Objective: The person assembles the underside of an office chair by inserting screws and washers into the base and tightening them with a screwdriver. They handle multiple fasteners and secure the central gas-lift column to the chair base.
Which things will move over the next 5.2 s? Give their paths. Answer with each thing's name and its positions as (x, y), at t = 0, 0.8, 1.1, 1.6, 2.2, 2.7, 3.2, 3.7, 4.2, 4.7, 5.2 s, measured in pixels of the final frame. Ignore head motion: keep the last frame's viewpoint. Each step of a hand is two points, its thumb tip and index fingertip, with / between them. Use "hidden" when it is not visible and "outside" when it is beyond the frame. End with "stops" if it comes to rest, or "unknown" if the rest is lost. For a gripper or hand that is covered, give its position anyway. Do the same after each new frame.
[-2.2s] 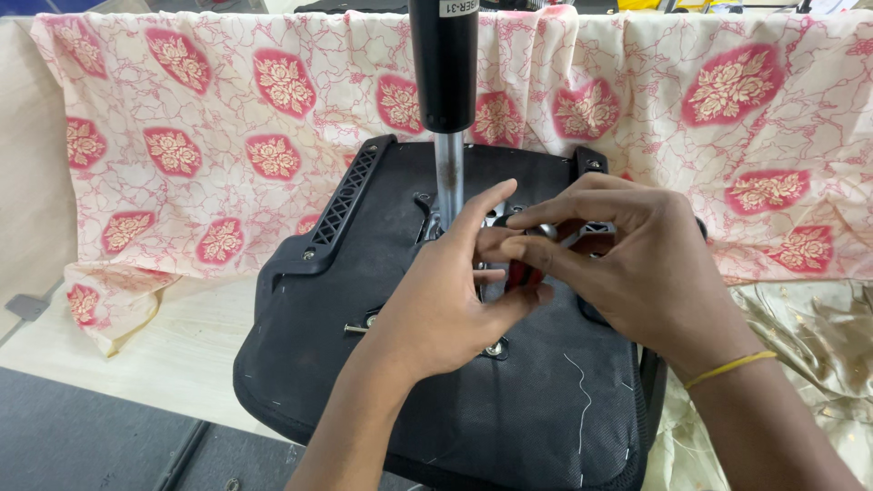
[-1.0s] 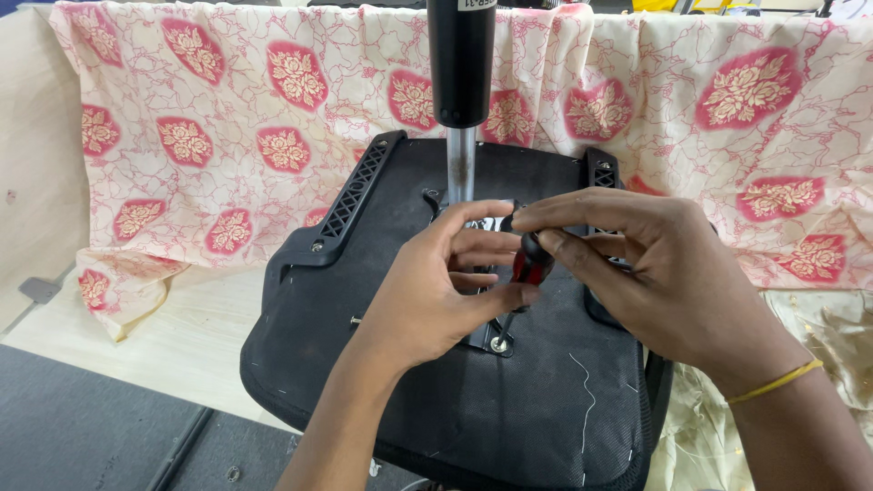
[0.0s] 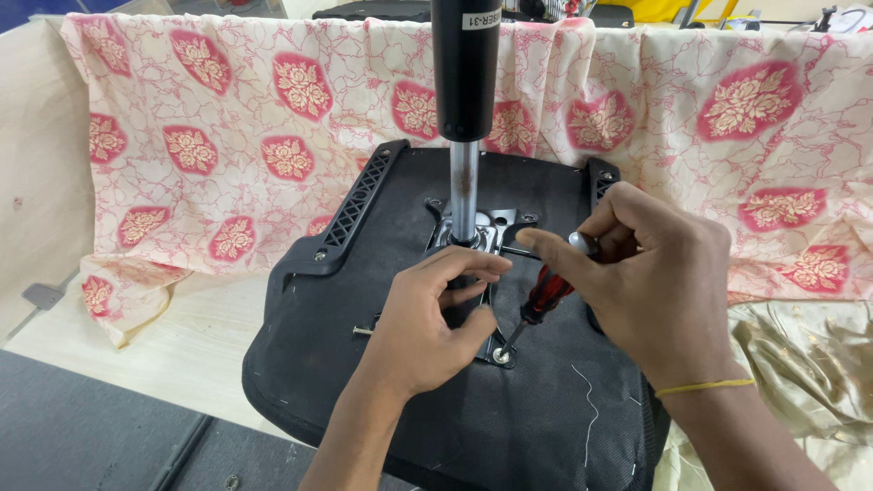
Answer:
red and black screwdriver: (539, 303) (520, 285) (533, 290) (539, 304) (517, 306) (517, 306) (514, 305) (527, 301) (512, 308) (516, 313) (519, 308)
left hand: (488, 309)/(510, 266) (553, 298)/(522, 248) (550, 309)/(520, 255) (524, 290)/(522, 262) (474, 257)/(505, 235) (487, 275)/(511, 222) (491, 276)/(517, 227) (504, 298)/(526, 251) (493, 301)/(515, 234) (496, 315)/(522, 230) (496, 311)/(519, 229)
right hand: (543, 245)/(597, 256) (540, 247)/(526, 215) (541, 255)/(568, 236) (530, 263)/(565, 241) (532, 252)/(535, 217) (531, 263)/(524, 233) (536, 261)/(529, 222) (533, 244)/(559, 219) (541, 286)/(518, 235) (534, 279)/(519, 241) (551, 253)/(540, 216)

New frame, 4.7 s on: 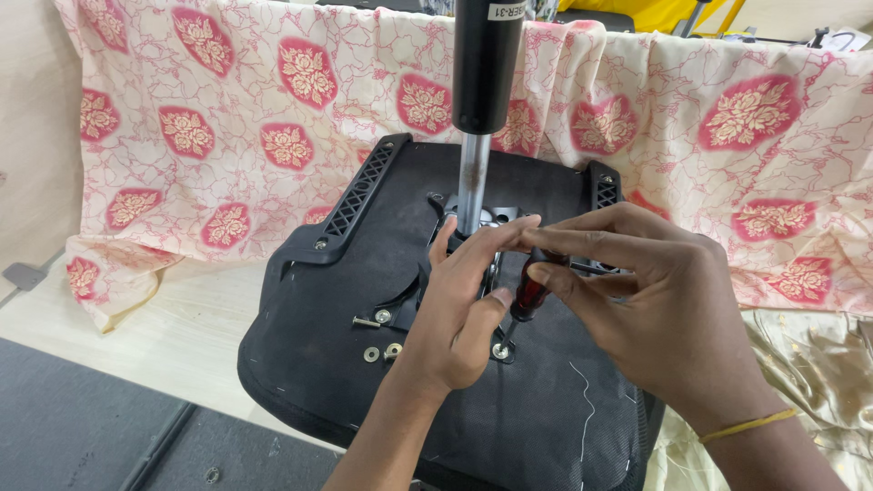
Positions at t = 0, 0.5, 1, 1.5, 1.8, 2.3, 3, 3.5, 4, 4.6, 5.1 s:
red and black screwdriver: (525, 304) (530, 298) (526, 309) (596, 282) (548, 314) (526, 337) (541, 330) stops
metal screw: (389, 355) (389, 355) (389, 355) hidden hidden hidden (395, 352) (391, 351) (414, 341) (432, 336) (424, 303)
metal washer: (394, 349) (394, 349) (394, 349) hidden hidden hidden (375, 350) (372, 348) (410, 352) (424, 339) (421, 308)
left hand: (505, 306)/(533, 223) (505, 302)/(530, 222) (501, 309)/(533, 226) (460, 299)/(476, 264) (425, 303)/(437, 281) (429, 318)/(433, 318) (369, 360)/(374, 335) (374, 359)/(367, 346) (408, 351)/(414, 347) (419, 332)/(429, 329) (413, 298)/(424, 295)
right hand: (545, 272)/(531, 233) (564, 245)/(555, 209) (534, 280)/(546, 235) (637, 259)/(654, 232) (571, 342)/(588, 319) (513, 370)/(519, 343) (401, 368)/(391, 344) (397, 360)/(388, 348) (418, 355)/(417, 332) (438, 339)/(440, 324) (440, 306)/(437, 296)

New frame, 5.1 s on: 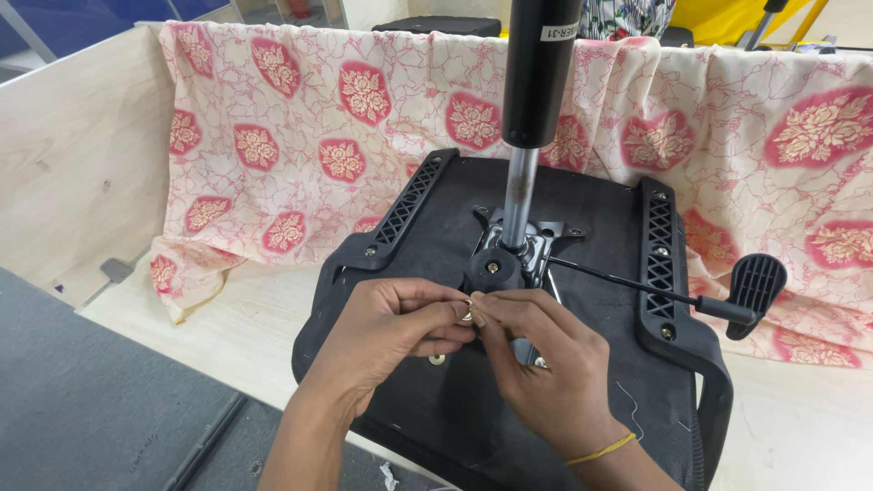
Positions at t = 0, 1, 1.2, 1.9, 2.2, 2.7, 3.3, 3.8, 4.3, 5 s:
metal screw: (472, 308) (585, 246) (601, 243) (609, 245) (628, 230) (626, 229) (631, 203) (634, 188) (573, 222) (568, 226)
metal washer: (465, 315) (545, 263) (552, 261) (554, 256) (561, 244) (562, 249) hidden hidden hidden hidden
left hand: (458, 305)/(467, 303) (567, 245)/(566, 245) (578, 236)/(579, 239) (587, 240)/(587, 240) (601, 229)/(602, 229) (598, 227)/(600, 229) (623, 209)/(627, 210) (596, 176)/(593, 182) (578, 142)/(508, 116) (570, 122)/(549, 148)
right hand: (484, 314)/(483, 304) (594, 251)/(602, 234) (611, 241)/(615, 221) (619, 246)/(628, 227) (634, 235)/(638, 221) (637, 236)/(645, 216) (638, 235)/(633, 210) (652, 183)/(637, 186) (582, 205)/(573, 212) (576, 221)/(570, 223)

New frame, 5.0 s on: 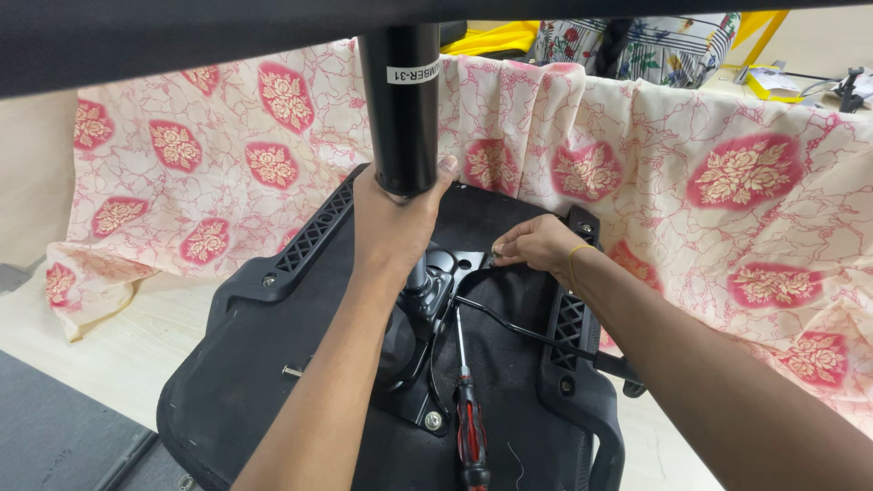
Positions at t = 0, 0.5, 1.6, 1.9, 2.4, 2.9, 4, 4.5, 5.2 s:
left hand: (455, 162)/(436, 187) (448, 160)/(432, 171) (446, 164)/(429, 169) (455, 171)/(436, 180) (463, 182)/(436, 149) (451, 192)/(427, 180) (442, 190)/(421, 181) (449, 199)/(407, 166) (310, 338)/(315, 347)
right hand: (502, 249)/(498, 250) (503, 247)/(497, 246) (495, 250)/(490, 252) (493, 252)/(488, 252) (507, 230)/(501, 228) (494, 259)/(491, 254) (484, 258)/(505, 254) (482, 254)/(494, 248) (531, 311)/(527, 307)

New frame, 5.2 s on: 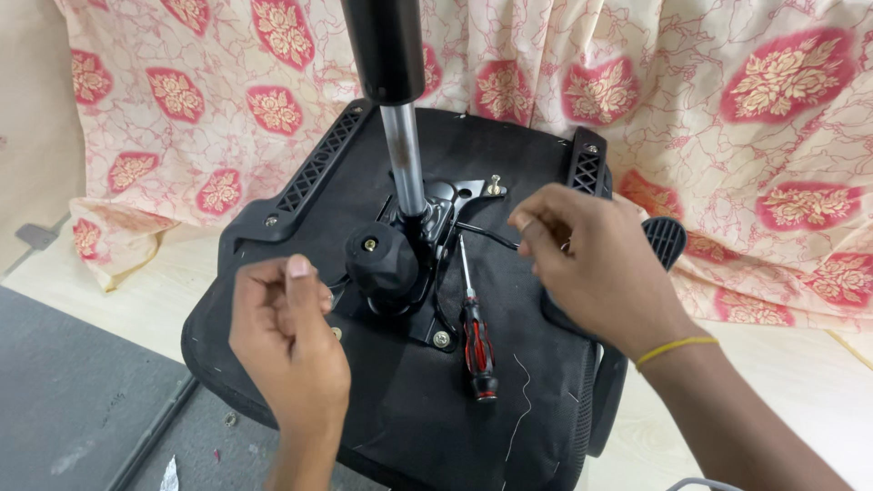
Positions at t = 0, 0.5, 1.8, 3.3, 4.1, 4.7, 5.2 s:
red and black screwdriver: (472, 318) (500, 289) (514, 102) (511, 89) (508, 84) (512, 87) (514, 94)
left hand: (303, 259)/(311, 270) (391, 266)/(403, 282) (497, 171)/(496, 167) (524, 67)/(499, 45) (533, 71)/(511, 42) (528, 64)/(484, 21) (517, 69)/(483, 25)
right hand: (526, 227)/(523, 226) (502, 311)/(531, 286) (519, 52)/(510, 10) (499, 40)/(502, 2) (511, 27)/outside (519, 25)/(504, 1) (522, 26)/outside

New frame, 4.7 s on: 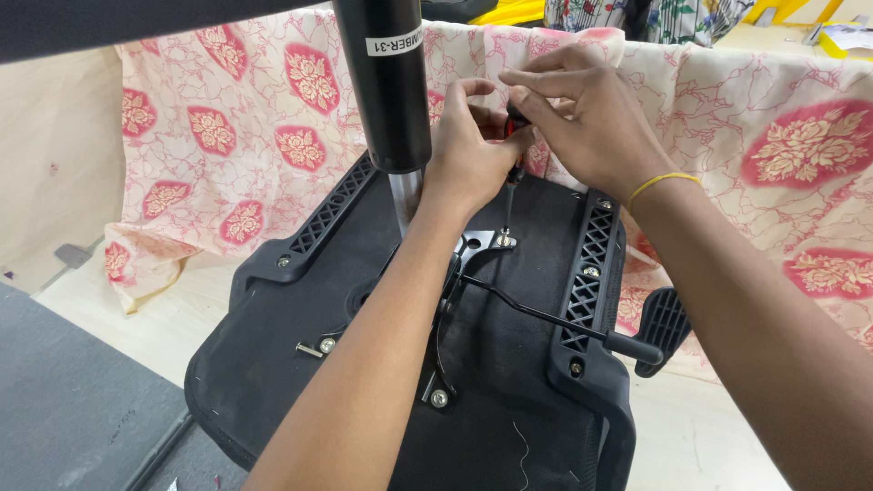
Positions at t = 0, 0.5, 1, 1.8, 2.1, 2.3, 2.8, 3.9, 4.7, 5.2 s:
left hand: (534, 130)/(491, 86) (522, 133)/(491, 90) (539, 141)/(500, 99) (531, 144)/(497, 108) (539, 151)/(496, 107) (514, 145)/(479, 81) (512, 143)/(489, 85) (514, 143)/(484, 89) (521, 143)/(473, 88) (509, 146)/(482, 91)
right hand: (520, 100)/(507, 75) (523, 101)/(507, 73) (513, 108)/(502, 87) (527, 106)/(512, 85) (515, 112)/(514, 89) (526, 122)/(508, 84) (533, 125)/(505, 82) (520, 119)/(502, 81) stops

